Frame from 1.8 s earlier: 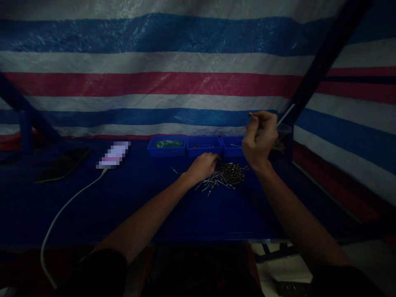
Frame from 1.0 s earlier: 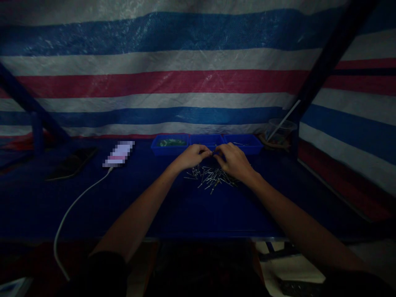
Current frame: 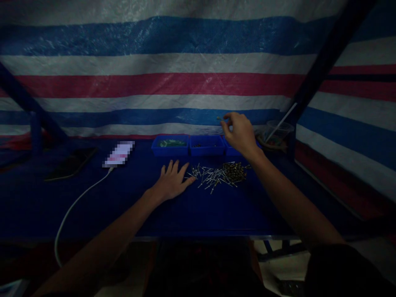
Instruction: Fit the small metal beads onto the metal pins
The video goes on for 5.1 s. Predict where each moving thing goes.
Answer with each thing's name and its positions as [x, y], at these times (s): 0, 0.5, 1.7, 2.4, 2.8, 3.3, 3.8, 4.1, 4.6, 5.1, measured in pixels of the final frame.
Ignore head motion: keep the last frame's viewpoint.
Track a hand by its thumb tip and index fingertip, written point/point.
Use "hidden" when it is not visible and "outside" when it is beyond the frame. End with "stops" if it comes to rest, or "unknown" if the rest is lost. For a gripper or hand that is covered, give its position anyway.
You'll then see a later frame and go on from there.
pile of brass beads: [234, 172] [234, 172] [234, 172] [220, 172] [217, 178] stops
metal pin with bead: hidden hidden hidden hidden hidden hidden [222, 166] [216, 164] [227, 145] hidden
left hand: [193, 176]/[186, 163] [204, 162]/[198, 146] [187, 144]/[184, 135] [219, 183]/[216, 162] [216, 174]/[216, 163] [214, 171]/[215, 163] [218, 172]/[223, 169] [213, 164]/[214, 164] [211, 164]/[209, 173] [209, 176]/[209, 176]
right hand: [223, 120]/[223, 121] [247, 150]/[252, 145] [236, 155]/[235, 149] [223, 160]/[217, 158] [229, 176]/[229, 176] [229, 180]/[229, 180] [222, 170]/[223, 172] [218, 170]/[219, 170] [229, 147]/[227, 153] [228, 152]/[231, 160]

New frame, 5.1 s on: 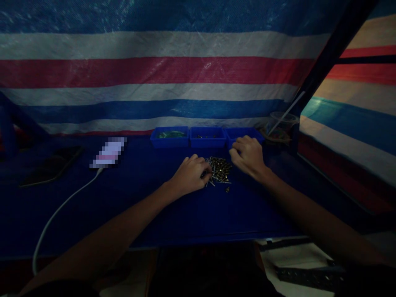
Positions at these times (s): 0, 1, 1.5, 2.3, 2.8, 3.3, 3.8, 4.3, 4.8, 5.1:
metal pin with bead: hidden [210, 156] [248, 119] hidden hidden hidden hidden hidden hidden hidden
metal pin with bead: hidden hidden hidden hidden hidden hidden hidden [222, 159] [227, 149] [229, 115]
left hand: [210, 175]/[210, 174] [209, 155]/[206, 165] [211, 175]/[209, 176] [203, 163]/[205, 165] [206, 159]/[205, 164] [213, 167]/[214, 166] [220, 166]/[220, 168] [220, 165]/[221, 167] [218, 170]/[219, 170] [221, 175]/[221, 173]
right hand: [231, 147]/[234, 156] [212, 162]/[212, 162] [248, 120]/[241, 128] [207, 166]/[209, 164] [220, 149]/[220, 156] [219, 135]/[220, 137] [232, 175]/[229, 173] [228, 163]/[223, 163] [229, 150]/[228, 153] [231, 121]/[229, 115]

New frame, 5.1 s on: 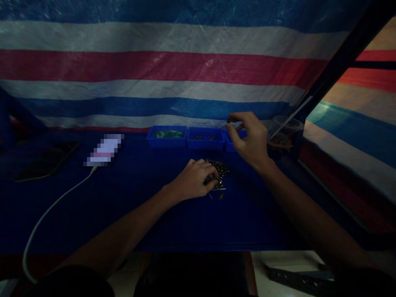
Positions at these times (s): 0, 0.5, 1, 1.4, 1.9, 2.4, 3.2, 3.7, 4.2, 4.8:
metal pin with bead: hidden hidden [212, 163] [215, 164] [237, 122] hidden hidden hidden hidden hidden
left hand: [217, 183]/[217, 180] [216, 182]/[215, 180] [213, 163]/[209, 167] [215, 163]/[210, 168] [213, 183]/[212, 185] [209, 181]/[209, 182] [209, 171]/[209, 173] [216, 172]/[213, 178] [213, 190]/[211, 189] [208, 158]/[205, 168]
right hand: [230, 130]/[228, 122] [227, 155]/[230, 158] [215, 168]/[211, 163] [216, 168]/[217, 171] [239, 129]/[237, 126] [218, 164]/[216, 159] [215, 171]/[212, 168] [221, 158]/[220, 164] [220, 136]/[223, 130] [213, 162]/[212, 164]

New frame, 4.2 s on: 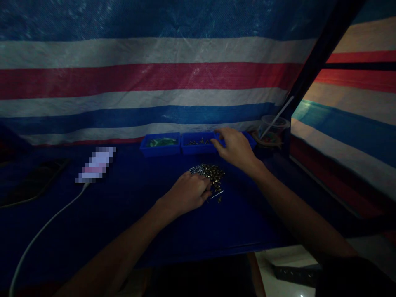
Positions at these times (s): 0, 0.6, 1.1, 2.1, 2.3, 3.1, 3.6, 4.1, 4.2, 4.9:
metal pin with bead: hidden hidden hidden [211, 166] [229, 145] hidden hidden hidden hidden hidden
left hand: [209, 193]/[207, 192] [202, 162]/[200, 172] [211, 185]/[212, 183] [209, 171]/[207, 180] [213, 183]/[216, 183] [212, 178]/[216, 178] [203, 160]/[202, 171] [218, 191]/[217, 190] [215, 190]/[216, 190] [204, 162]/[198, 157]
right hand: [213, 139]/[214, 133] [207, 166]/[207, 167] [217, 132]/[220, 125] [214, 164]/[214, 170] [233, 147]/[228, 149] [212, 159]/[208, 158] [207, 165]/[207, 166] [213, 146]/[218, 143] [214, 154]/[217, 152] [205, 166]/[203, 165]

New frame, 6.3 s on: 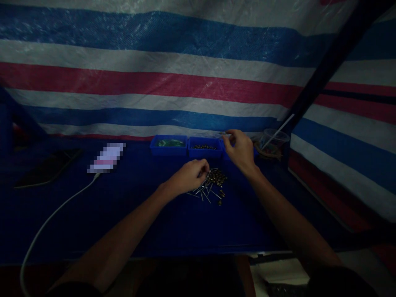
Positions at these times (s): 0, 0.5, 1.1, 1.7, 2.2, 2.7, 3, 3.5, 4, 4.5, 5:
metal pin with bead: hidden hidden hidden [206, 168] [207, 169] [240, 138] hidden hidden hidden hidden hidden
left hand: [206, 175]/[209, 174] [222, 198]/[222, 197] [216, 201]/[215, 199] [205, 168]/[208, 164] [205, 169]/[209, 166] [219, 187]/[224, 184] [227, 203]/[225, 203] [210, 171]/[207, 165] [227, 191]/[228, 187] [219, 188]/[224, 188] [221, 195]/[225, 195]
right hand: [226, 138]/[226, 136] [224, 160]/[222, 161] [217, 168]/[215, 167] [209, 176]/[207, 176] [210, 174]/[208, 176] [245, 136]/[238, 141] [215, 146]/[218, 138] [214, 174]/[212, 173] [239, 152]/[235, 157] [223, 160]/[221, 158] [216, 168]/[214, 166]

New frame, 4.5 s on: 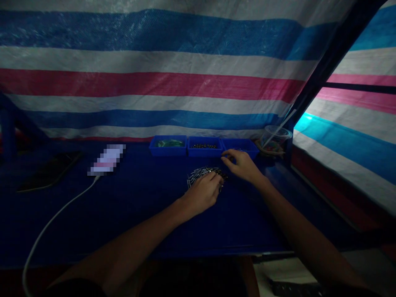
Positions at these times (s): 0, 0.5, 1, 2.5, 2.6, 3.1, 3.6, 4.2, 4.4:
metal pin with bead: hidden hidden hidden hidden hidden [205, 165] [253, 123] hidden hidden
left hand: [218, 186]/[223, 186] [220, 193]/[224, 194] [208, 162]/[207, 165] [207, 182]/[208, 183] [207, 178]/[208, 179] [204, 165]/[205, 167] [210, 175]/[212, 174] [205, 175]/[206, 173] [206, 177]/[205, 175]
right hand: [222, 158]/[220, 156] [215, 166]/[213, 165] [209, 172]/[208, 166] [210, 167]/[210, 164] [210, 166]/[211, 165] [208, 168]/[205, 167] [252, 126]/[245, 127] [206, 165]/[205, 166] [211, 164]/[209, 166]

